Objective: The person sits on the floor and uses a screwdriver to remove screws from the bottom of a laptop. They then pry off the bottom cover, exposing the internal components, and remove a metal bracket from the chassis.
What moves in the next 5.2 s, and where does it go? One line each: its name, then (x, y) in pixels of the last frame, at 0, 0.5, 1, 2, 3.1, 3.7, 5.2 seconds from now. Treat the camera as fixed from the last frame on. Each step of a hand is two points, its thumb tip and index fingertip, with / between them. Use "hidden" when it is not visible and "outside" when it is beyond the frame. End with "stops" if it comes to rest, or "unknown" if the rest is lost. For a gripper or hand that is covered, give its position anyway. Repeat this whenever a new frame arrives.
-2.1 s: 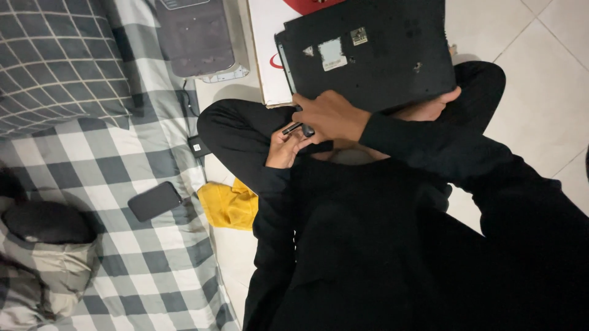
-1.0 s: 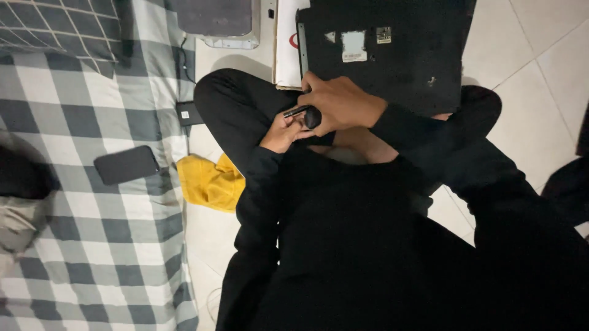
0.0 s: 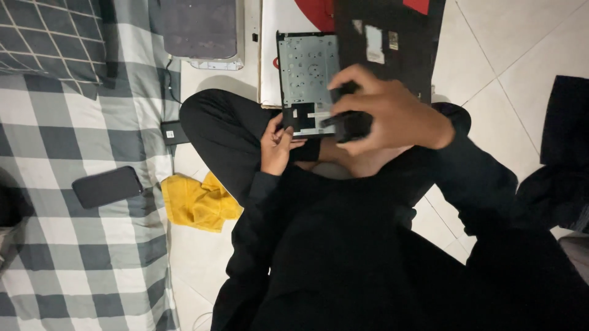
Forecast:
black laptop base with blue motherboard: (387, 46) (490, 82) (528, 105) (500, 108) (516, 149) (510, 149) (419, 108)
laptop keyboard and palmrest panel: (308, 97) (362, 91) (353, 96) (348, 97) (349, 102) (314, 111) (326, 113)
perforated silver metal plate: (308, 69) (365, 60) (357, 69) (352, 71) (353, 76) (312, 85) (330, 80)
slim black screwdriver: (339, 120) (532, 141) outside hidden hidden hidden (427, 147)
left hand: (289, 131)/(288, 117) (280, 120)/(266, 111) (288, 137)/(289, 133) (322, 135)/(327, 151) (327, 132)/(325, 134) (293, 146)/(283, 135) (299, 145)/(295, 124)
right hand: (341, 145)/(332, 118) (467, 160)/(494, 123) (541, 180)/outside (547, 162)/(561, 144) (556, 217)/outside outside (416, 144)/(428, 145)

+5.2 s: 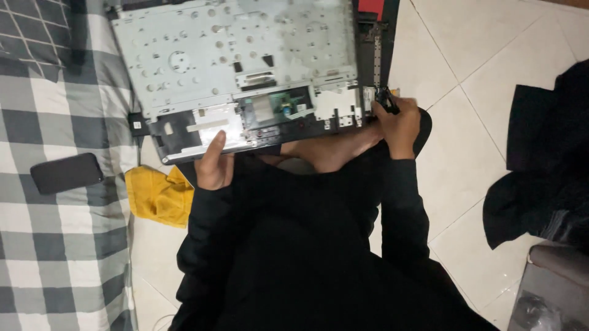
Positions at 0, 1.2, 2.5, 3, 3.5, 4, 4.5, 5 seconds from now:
black laptop base with blue motherboard: (371, 57) (385, 67) hidden hidden hidden hidden hidden hidden
laptop keyboard and palmrest panel: (247, 90) (242, 100) (290, 94) (294, 90) (291, 89) (288, 89) (286, 87) (283, 92)
perforated silver metal plate: (237, 48) (228, 55) (284, 60) (289, 59) (286, 61) (283, 62) (282, 60) (280, 69)
slim black screwdriver: (388, 101) hidden (402, 99) (400, 95) (402, 95) (400, 93) (401, 96) (402, 98)
left hand: (222, 135)/(214, 111) (221, 151)/(201, 126) (266, 151)/(265, 142) (278, 160)/(281, 153) (241, 104)/(231, 101) (234, 107)/(229, 101) (235, 105)/(234, 108) (235, 102)/(234, 107)
right hand: (375, 101)/(390, 99) (352, 130)/(360, 103) (393, 91)/(381, 81) (394, 89)/(378, 73) (393, 90)/(380, 78) (389, 87)/(378, 76) (389, 89)/(379, 78) (388, 95)/(383, 86)

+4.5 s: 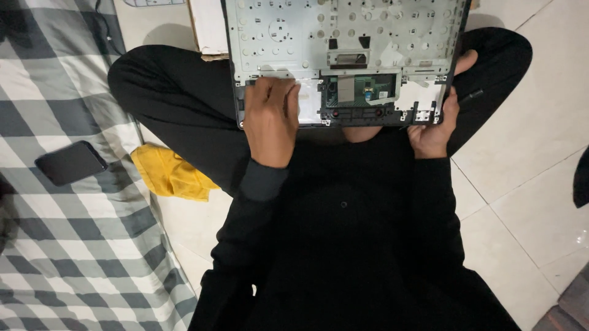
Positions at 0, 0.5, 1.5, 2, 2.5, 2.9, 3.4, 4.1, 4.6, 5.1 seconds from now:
perforated silver metal plate: (345, 34) (338, 41) (340, 44) (341, 46) (343, 46) (342, 46) (344, 47) (343, 46) (345, 42) (349, 34)
left hand: (295, 83)/(293, 85) (294, 79)/(293, 84) (294, 92)/(298, 79) (302, 90)/(300, 79) (305, 91)/(307, 79) (307, 95)/(305, 81) (305, 88)/(304, 79) (298, 90)/(294, 92) (313, 114)/(316, 122) (324, 135)/(317, 125)
right hand: (459, 87)/(450, 73) (452, 90)/(447, 79) (450, 94)/(446, 84) (451, 96)/(446, 85) (448, 99)/(442, 87) (447, 99)/(441, 90) (449, 98)/(443, 90) (448, 96)/(442, 88) (452, 92)/(447, 84) (457, 89)/(455, 78)

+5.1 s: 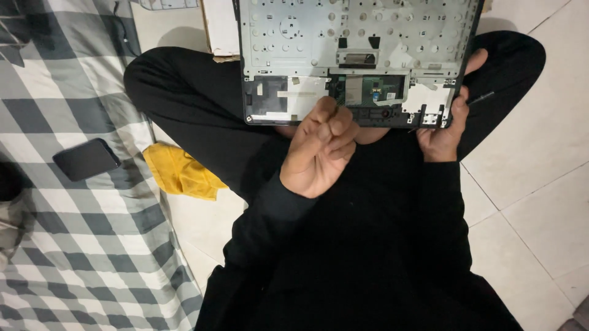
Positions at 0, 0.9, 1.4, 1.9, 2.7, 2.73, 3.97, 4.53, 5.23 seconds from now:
laptop keyboard and palmrest panel: (355, 64) (356, 61) (355, 63) (363, 58) (363, 70) (366, 72) (356, 57) (359, 56) (346, 53)
perforated silver metal plate: (357, 35) (359, 33) (358, 35) (361, 21) (364, 35) (368, 39) (359, 21) (365, 26) (354, 19)
slim black screwdriver: (479, 98) (480, 97) (479, 98) (478, 97) (463, 95) (467, 95) (476, 94) (475, 102) (468, 101)
left hand: (328, 132)/(322, 122) (358, 191)/(321, 212) (363, 197)/(326, 216) (257, 110)/(227, 134) unknown
right hand: (466, 91)/(464, 80) (466, 93)/(463, 83) (466, 93)/(464, 82) (465, 89)/(462, 79) (450, 97)/(461, 56) (454, 99)/(466, 60) (462, 90)/(450, 63) (458, 95)/(450, 77) (450, 97)/(439, 81)

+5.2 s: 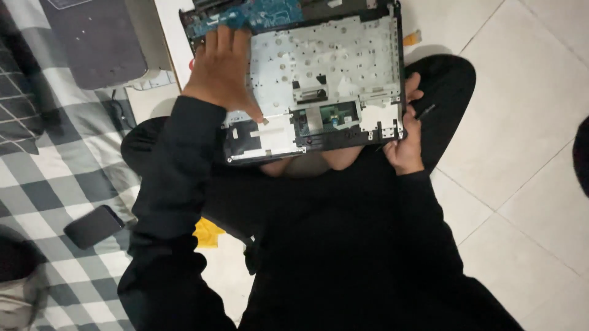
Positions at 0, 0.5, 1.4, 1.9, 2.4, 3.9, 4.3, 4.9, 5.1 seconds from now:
laptop keyboard and palmrest panel: (308, 94) (308, 91) (309, 98) (301, 95) (308, 98) (312, 90) (307, 91) (323, 85) (326, 83)
perforated silver metal plate: (308, 66) (307, 64) (313, 69) (306, 69) (301, 66) hidden hidden (260, 111) (264, 118)
left hand: (257, 116)/(245, 33) (259, 81)/(239, 39) (241, 23)/(231, 49) (283, 110)/(275, 70) (290, 117)/(300, 70) unknown
right hand: (406, 112)/(394, 101) (404, 110)/(400, 109) (410, 108)/(398, 98) (409, 108)/(395, 100) (411, 110)/(400, 99) (410, 112)/(398, 100) (414, 107)/(404, 101) (406, 96)/(396, 92) (405, 100)/(392, 104)

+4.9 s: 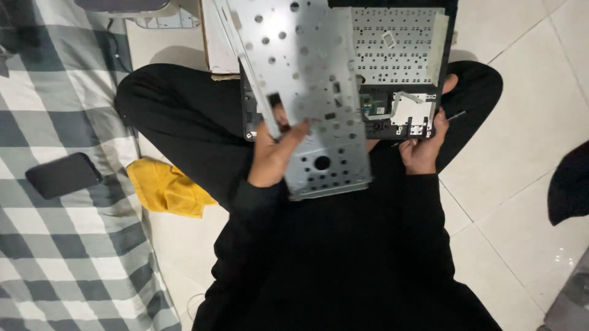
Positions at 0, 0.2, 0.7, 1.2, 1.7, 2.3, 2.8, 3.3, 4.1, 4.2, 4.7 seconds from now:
laptop keyboard and palmrest panel: (373, 74) (379, 72) (346, 70) stops
perforated silver metal plate: (302, 87) (308, 97) (287, 101) (169, 143) (198, 126) (192, 119) (179, 126) (171, 133) (172, 128) (173, 129) (179, 129)
slim black screwdriver: (453, 117) (454, 117) (457, 118) (452, 126) (473, 117) (480, 124) (465, 124) (463, 128) (468, 128) (467, 126) (474, 129)
left hand: (305, 125)/(302, 120) (335, 131)/(331, 116) (310, 134)/(299, 119) (189, 156)/(179, 140) (218, 142)/(203, 126) (219, 143)/(197, 125) (206, 152)/(184, 130) (200, 158)/(179, 135) (205, 155)/(182, 130) (204, 155)/(182, 131) (203, 152)/(187, 130)
right hand: (444, 103)/(434, 97) (443, 107)/(428, 107) (468, 114)/(449, 108) (468, 114)/(456, 110) (488, 115)/(477, 109) (499, 120)/(481, 121) (484, 126)/(482, 115) (480, 130)/(483, 120) (487, 127)/(492, 118) stops

